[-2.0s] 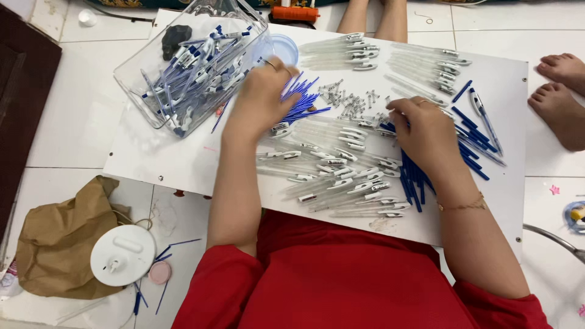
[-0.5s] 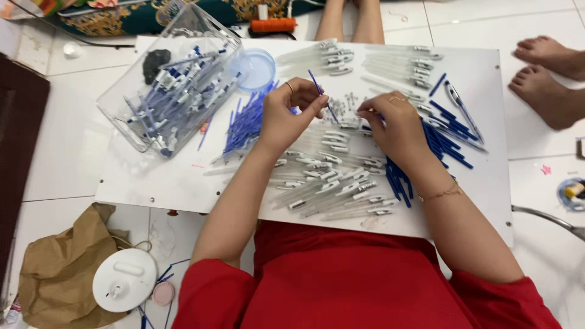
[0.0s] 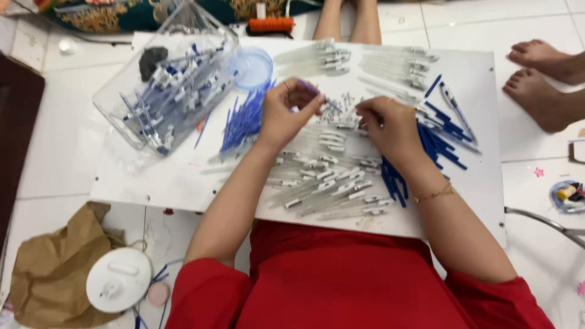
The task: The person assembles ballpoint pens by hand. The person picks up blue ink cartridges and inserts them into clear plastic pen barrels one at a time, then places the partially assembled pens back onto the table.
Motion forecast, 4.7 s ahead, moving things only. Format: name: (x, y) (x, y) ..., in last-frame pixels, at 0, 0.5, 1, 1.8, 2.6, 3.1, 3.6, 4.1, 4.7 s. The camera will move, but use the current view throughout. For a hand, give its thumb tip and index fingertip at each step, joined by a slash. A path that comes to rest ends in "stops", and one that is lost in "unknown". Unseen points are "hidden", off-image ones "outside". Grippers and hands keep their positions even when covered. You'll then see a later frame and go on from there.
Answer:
thin blue ink cartridge: (318, 95) (320, 92) (319, 93) (319, 100) (309, 82) (312, 90) (306, 86) (306, 86) (308, 80)
clear pen barrel with white clip: (391, 89) (391, 89) (391, 89) (391, 89) (391, 87) (382, 98) (387, 102) (388, 106) (366, 127)
left hand: (325, 99)/(319, 90) (324, 94)/(319, 87) (323, 93)/(317, 87) (340, 111)/(338, 107) (329, 97)/(330, 99) (331, 100)/(332, 98) (325, 93)/(327, 91) (325, 92)/(328, 90) (331, 96)/(339, 93)
right hand: (362, 109)/(358, 108) (357, 113)/(353, 107) (357, 113)/(354, 105) (347, 118)/(344, 110) (408, 91)/(408, 86) (373, 100)/(374, 95) (361, 103)/(363, 101) (360, 107)/(362, 101) (346, 122)/(354, 113)

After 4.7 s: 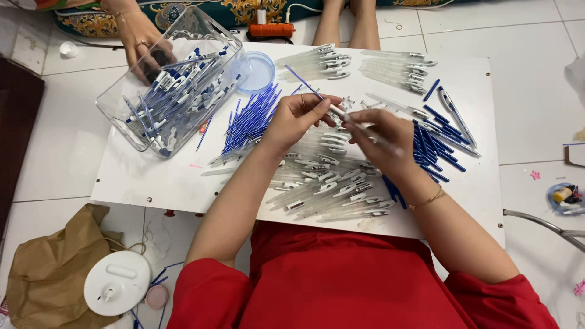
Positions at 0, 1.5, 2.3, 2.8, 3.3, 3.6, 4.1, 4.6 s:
thin blue ink cartridge: (308, 86) (242, 44) (292, 62) (310, 68) (337, 104) (342, 107) stops
dark blue plastic tube: hidden hidden (386, 121) (386, 115) (383, 96) (388, 92) (390, 93) (376, 98)
left hand: (331, 102)/(339, 99) (250, 71)/(263, 85) (282, 84)/(288, 89) (295, 91)/(298, 93) (321, 115)/(322, 110) stops
right hand: (345, 127)/(353, 118) (395, 96)/(392, 92) (383, 125)/(384, 117) (384, 119)/(387, 114) (387, 94)/(383, 91) (394, 88)/(386, 86) (396, 88)/(388, 87) (379, 99)/(370, 97)

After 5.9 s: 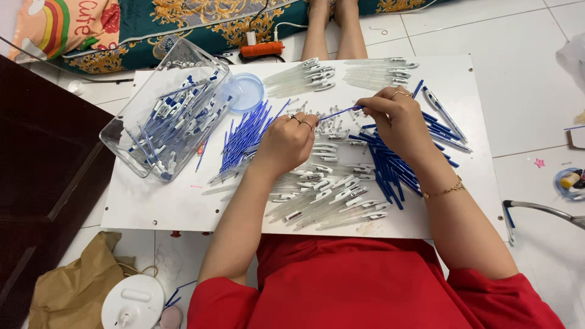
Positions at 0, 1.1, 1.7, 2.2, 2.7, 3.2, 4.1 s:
thin blue ink cartridge: (337, 113) (338, 122) (333, 130) hidden hidden hidden hidden
dark blue plastic tube: (364, 107) (356, 118) (341, 129) (341, 125) (342, 120) (339, 134) hidden
clear pen barrel with white clip: hidden hidden (322, 132) (322, 127) (319, 124) (324, 136) (142, 81)
left hand: (311, 129)/(316, 121) (317, 136)/(326, 112) (327, 133)/(329, 118) (331, 139)/(334, 128) (326, 126)/(327, 111) (333, 135)/(334, 124) (154, 83)/(133, 70)
right hand: (367, 104)/(358, 101) (357, 118)/(348, 117) (344, 129)/(337, 130) (341, 136)/(329, 116) (350, 122)/(351, 126) (344, 129)/(347, 138) (350, 123)/(354, 141)

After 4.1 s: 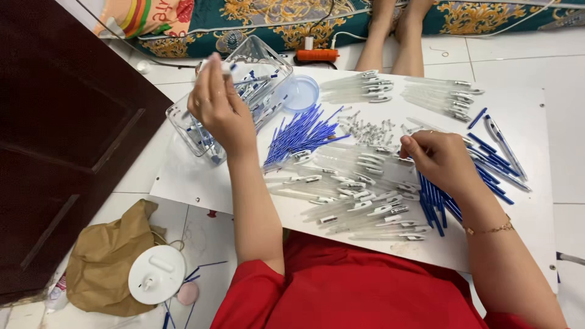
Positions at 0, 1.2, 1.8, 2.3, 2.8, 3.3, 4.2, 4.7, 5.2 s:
thin blue ink cartridge: hidden hidden hidden (351, 121) (357, 123) (350, 122) (365, 128) stops
left hand: (228, 73)/(215, 59) (317, 139)/(317, 134) (321, 118)/(321, 116) (360, 121)/(354, 119) (360, 116)/(370, 120) (355, 115)/(360, 118) (363, 130)/(370, 122) stops
right hand: (404, 140)/(403, 158) (397, 141)/(393, 140) (407, 137)/(402, 137) (396, 141)/(403, 137) (401, 144)/(400, 139) (401, 147)/(398, 144) (407, 128)/(411, 127) (409, 127)/(411, 128) (407, 128)/(407, 131)

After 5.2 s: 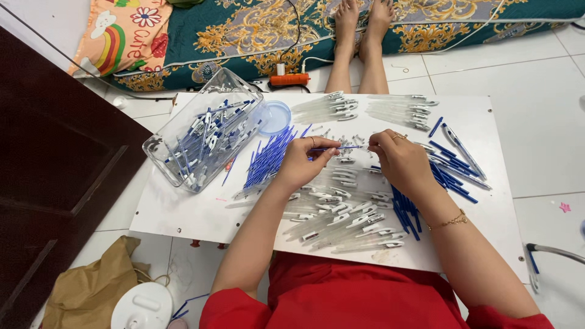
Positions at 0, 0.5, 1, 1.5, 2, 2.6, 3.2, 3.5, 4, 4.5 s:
thin blue ink cartridge: (336, 148) (340, 154) (341, 156) (340, 158) (331, 150) (318, 140) (323, 137) (325, 136) (327, 135) (331, 136)
small metal spring: (365, 147) (359, 154) (354, 157) hidden hidden hidden hidden hidden hidden hidden
left hand: (334, 150)/(340, 144) (340, 155)/(346, 148) (340, 159)/(346, 154) (345, 159)/(347, 157) (332, 151)/(339, 150) (322, 137)/(323, 136) (324, 134)/(325, 135) (317, 129)/(320, 127) stops
right hand: (372, 144)/(372, 146) (362, 150)/(365, 152) (359, 155)/(360, 157) (358, 157)/(356, 159) (377, 144)/(379, 136) (399, 157)/(398, 150) (396, 152)/(395, 144) (392, 149)/(396, 147) (362, 151)/(363, 149) (363, 147)/(363, 148)

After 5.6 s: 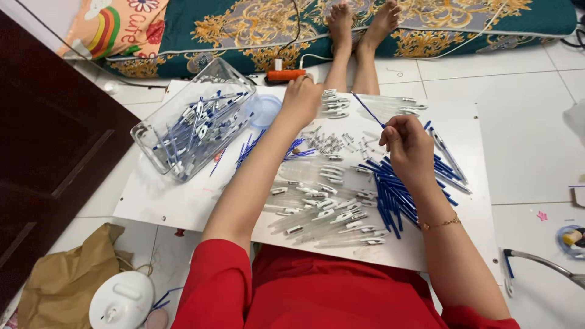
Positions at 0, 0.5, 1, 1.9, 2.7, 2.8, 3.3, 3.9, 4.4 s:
thin blue ink cartridge: (367, 109) (365, 111) (358, 116) (341, 145) (341, 147) (343, 149) (347, 152) (349, 170) (168, 116)
dark blue plastic tube: (386, 128) (383, 129) (378, 132) (365, 146) (364, 147) (365, 149) (367, 149) (361, 168) (176, 108)
clear pen barrel with white clip: hidden hidden hidden (268, 170) (286, 156) (288, 157) (331, 155) (344, 170) (165, 119)
left hand: (318, 98)/(319, 91) (306, 238)/(303, 223) (309, 228)/(307, 219) (271, 162)/(264, 161) (277, 159)/(271, 157) (278, 158)/(274, 157) (313, 148)/(317, 157) (336, 168)/(328, 193) (166, 131)/(161, 117)
right hand: (390, 126)/(386, 127) (386, 125)/(384, 127) (381, 129)/(379, 131) (369, 144)/(364, 144) (368, 145)/(363, 144) (368, 144)/(363, 143) (370, 138)/(367, 144) (370, 142)/(358, 150) (374, 137)/(375, 128)

